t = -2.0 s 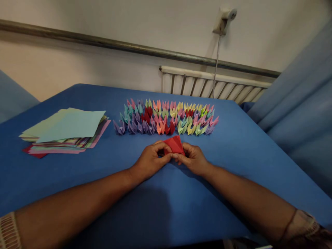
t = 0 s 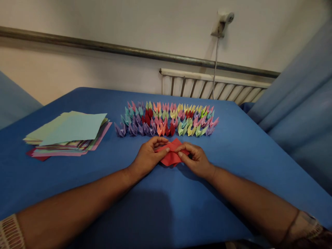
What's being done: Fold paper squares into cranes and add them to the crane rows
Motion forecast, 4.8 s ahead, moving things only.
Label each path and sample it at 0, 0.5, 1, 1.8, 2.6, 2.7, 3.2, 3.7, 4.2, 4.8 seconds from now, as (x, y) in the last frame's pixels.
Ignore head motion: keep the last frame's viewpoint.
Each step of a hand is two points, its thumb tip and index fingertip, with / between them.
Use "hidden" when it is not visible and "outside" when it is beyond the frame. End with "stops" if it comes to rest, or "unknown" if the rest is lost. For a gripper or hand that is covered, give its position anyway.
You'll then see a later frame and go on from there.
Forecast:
red origami paper: (172, 153) (173, 150) (174, 153) (169, 152) (167, 153) (167, 151) (168, 151) (170, 155) (173, 157) (169, 147)
left hand: (171, 149)/(168, 143) (171, 151)/(169, 146) (176, 155)/(174, 147) (176, 154)/(174, 147) (172, 150)/(175, 149) (170, 146)/(173, 147) (171, 146)/(173, 145) (174, 151)/(175, 153) (174, 151)/(171, 149) (168, 145)/(164, 144)
right hand: (179, 154)/(175, 153) (181, 154)/(179, 140) (178, 153)/(180, 137) (179, 153)/(180, 153) (177, 159)/(173, 154) (180, 153)/(178, 149) (178, 149)/(181, 151) (176, 153)/(177, 156) (176, 154)/(178, 156) (193, 133)/(185, 143)

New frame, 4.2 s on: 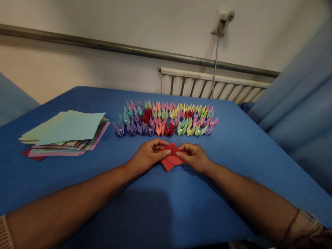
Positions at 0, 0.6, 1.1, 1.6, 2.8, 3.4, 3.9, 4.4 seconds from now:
red origami paper: (172, 157) (168, 147) (167, 152) (172, 157) (174, 157) (173, 157) (174, 156) (172, 154)
left hand: (173, 152)/(170, 149) (167, 145)/(163, 144) (167, 150)/(164, 148) (166, 160)/(175, 156) (173, 157)/(174, 155) (171, 158)/(173, 157) (170, 160)/(174, 156) (169, 171)/(175, 159)
right hand: (175, 154)/(177, 156) (192, 133)/(184, 143) (180, 149)/(182, 151) (190, 154)/(184, 149) (194, 167)/(181, 157) (190, 164)/(185, 154) (181, 169)/(181, 147) (184, 170)/(186, 153)

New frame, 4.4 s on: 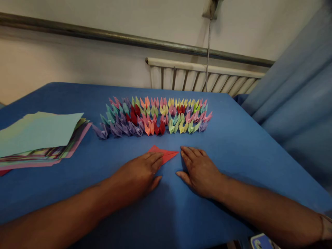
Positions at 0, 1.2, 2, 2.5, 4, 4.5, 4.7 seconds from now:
red origami paper: (163, 156) (162, 156) (159, 145) (156, 155) (163, 154) stops
left hand: (160, 175)/(167, 161) (157, 167)/(165, 160) (158, 151)/(158, 150) (159, 151)/(158, 146) (159, 161)/(157, 164) (158, 164)/(164, 165) (160, 162)/(159, 163)
right hand: (177, 172)/(179, 153) (162, 174)/(159, 149) (162, 156)/(167, 155) (163, 157)/(167, 149) (171, 158)/(173, 160) (172, 158)/(173, 158) (167, 156)/(172, 147)

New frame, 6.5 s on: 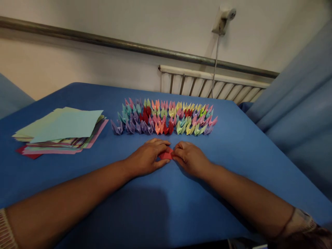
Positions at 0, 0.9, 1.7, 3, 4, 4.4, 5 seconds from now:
red origami paper: (167, 155) (166, 170) (164, 170) (166, 169) (166, 170) (166, 165) (169, 157)
left hand: (168, 161)/(172, 154) (165, 169)/(167, 168) (167, 164)/(168, 168) (171, 162)/(161, 159) (172, 164)/(164, 156) (173, 165)/(163, 158) (169, 151)/(165, 145)
right hand: (173, 157)/(173, 158) (170, 164)/(170, 163) (169, 169)/(170, 168) (179, 178)/(174, 175) (170, 162)/(170, 156) (171, 164)/(174, 156) (170, 158)/(175, 163)

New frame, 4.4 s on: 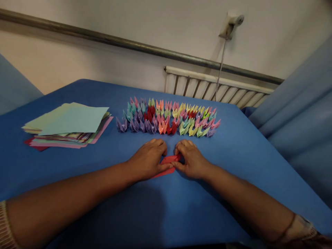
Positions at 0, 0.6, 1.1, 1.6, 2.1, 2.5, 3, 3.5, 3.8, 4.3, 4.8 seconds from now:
red origami paper: (168, 165) (171, 157) (175, 145) (173, 148) (173, 149) (173, 147) (173, 144) (173, 149) (172, 153) (169, 141) (169, 141)
left hand: (175, 165)/(166, 158) (172, 151)/(168, 145) (174, 151)/(169, 155) (176, 157)/(175, 153) (177, 159)/(178, 154) (175, 152)/(175, 153) (172, 147)/(169, 159) (176, 159)/(176, 155) (174, 148)/(176, 151) (165, 138)/(167, 138) (166, 138)/(168, 138)
right hand: (173, 163)/(176, 156) (173, 158)/(177, 163) (174, 150)/(176, 154) (174, 150)/(176, 157) (175, 147)/(177, 158) (172, 154)/(174, 156) (172, 154)/(173, 151) (178, 144)/(175, 153) (178, 145)/(175, 157) (185, 141)/(180, 149) (181, 144)/(179, 147)

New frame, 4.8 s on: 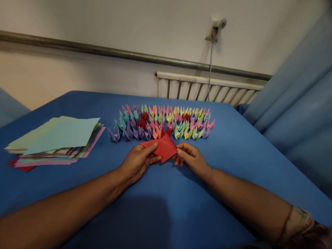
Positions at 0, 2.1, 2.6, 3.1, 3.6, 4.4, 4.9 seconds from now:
red origami paper: (164, 148) (169, 160) (169, 158) (168, 163) (168, 168) (167, 156) (167, 157)
left hand: (161, 145)/(163, 145) (163, 148)/(168, 160) (170, 157)/(168, 159) (173, 164)/(169, 163) (172, 171)/(170, 169) (161, 158)/(163, 149) (163, 155)/(165, 157)
right hand: (176, 150)/(175, 153) (172, 154)/(176, 159) (171, 156)/(175, 158) (169, 160)/(173, 162) (174, 152)/(177, 158) (180, 155)/(183, 160) (177, 159)/(170, 154)

